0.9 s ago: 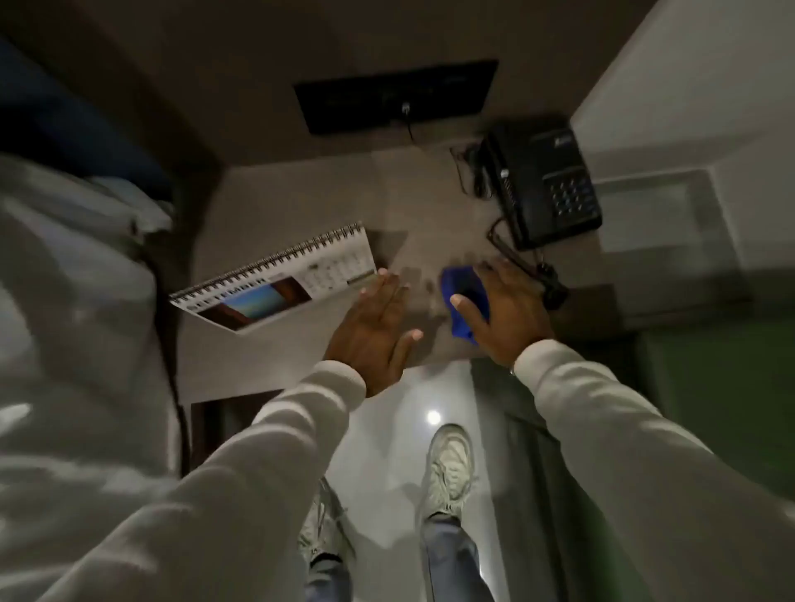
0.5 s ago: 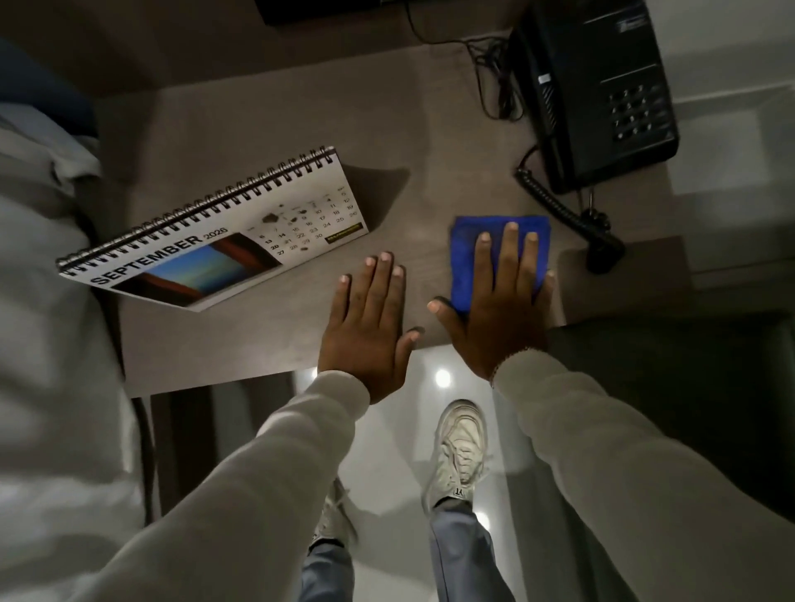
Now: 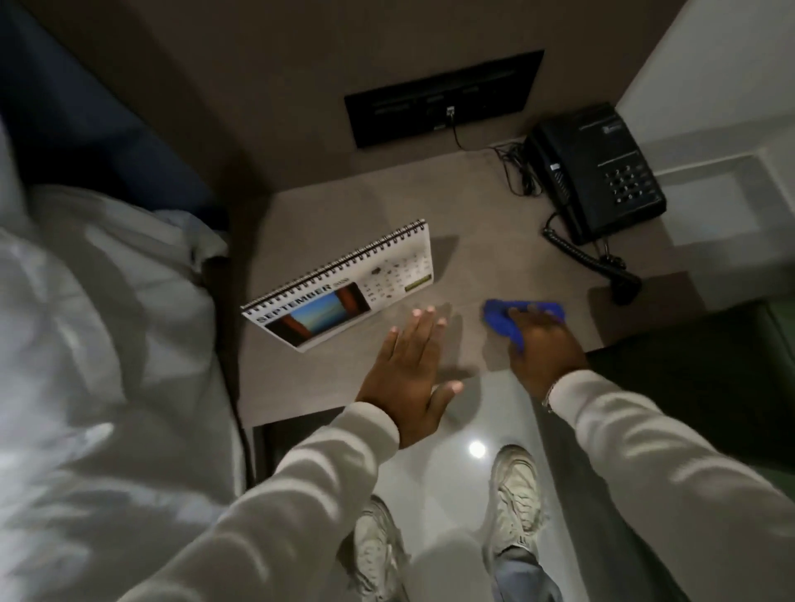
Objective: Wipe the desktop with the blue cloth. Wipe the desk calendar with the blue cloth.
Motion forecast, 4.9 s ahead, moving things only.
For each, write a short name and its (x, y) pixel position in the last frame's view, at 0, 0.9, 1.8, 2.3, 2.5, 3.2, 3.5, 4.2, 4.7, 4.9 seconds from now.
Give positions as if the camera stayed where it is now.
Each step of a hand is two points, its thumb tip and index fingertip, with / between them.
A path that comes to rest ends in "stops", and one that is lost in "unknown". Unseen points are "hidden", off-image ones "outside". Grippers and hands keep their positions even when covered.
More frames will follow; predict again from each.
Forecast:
blue cloth: (519, 320) (405, 275) (359, 306) (378, 300) (375, 297) (422, 274) (378, 311) (360, 316) (378, 297) (388, 300)
spiral-bound desk calendar: (348, 289) (345, 278) (351, 273) (350, 271) (351, 270) (350, 272) (351, 274) (353, 276) stops
left hand: (455, 382)/(439, 321) (355, 293)/(378, 214) (360, 303)/(379, 220) (359, 304)/(378, 220) (362, 309)/(380, 224) stops
right hand: (513, 344)/(514, 308) (383, 276)/(421, 248) (312, 312)/(348, 288) (328, 295)/(370, 278) (320, 292)/(365, 276) (381, 264)/(419, 247) (322, 305)/(367, 292) (316, 316)/(349, 295) (356, 300)/(383, 276) (373, 301)/(399, 281)

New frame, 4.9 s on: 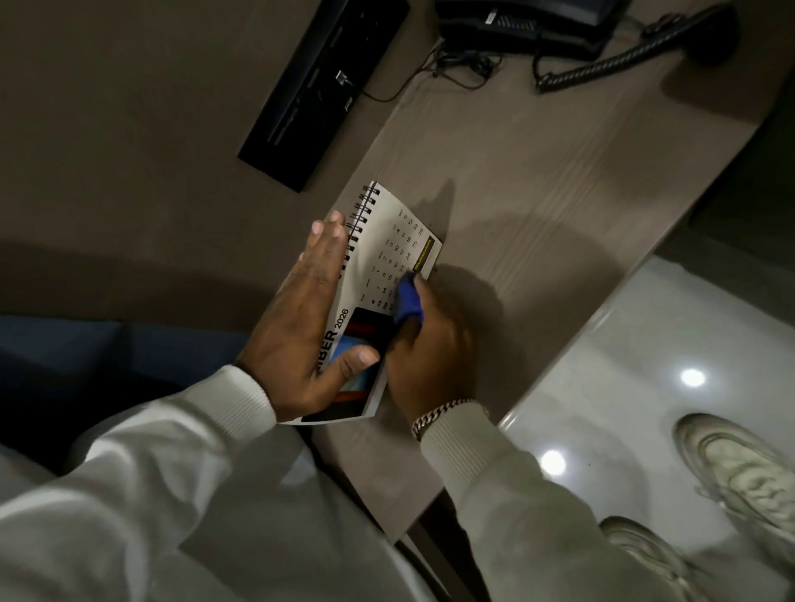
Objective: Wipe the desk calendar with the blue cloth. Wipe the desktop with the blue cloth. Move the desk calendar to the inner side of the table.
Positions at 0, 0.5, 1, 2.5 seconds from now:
blue cloth: (407, 299) (418, 289) (424, 330) (452, 96)
spiral-bound desk calendar: (364, 308) (365, 305) (369, 301) (283, 306)
left hand: (381, 336)/(338, 230) (378, 338)/(338, 224) (377, 331)/(338, 226) (213, 406)/(227, 376)
right hand: (406, 313)/(418, 270) (418, 310)/(425, 263) (428, 351)/(414, 313) (286, 162)/(306, 200)

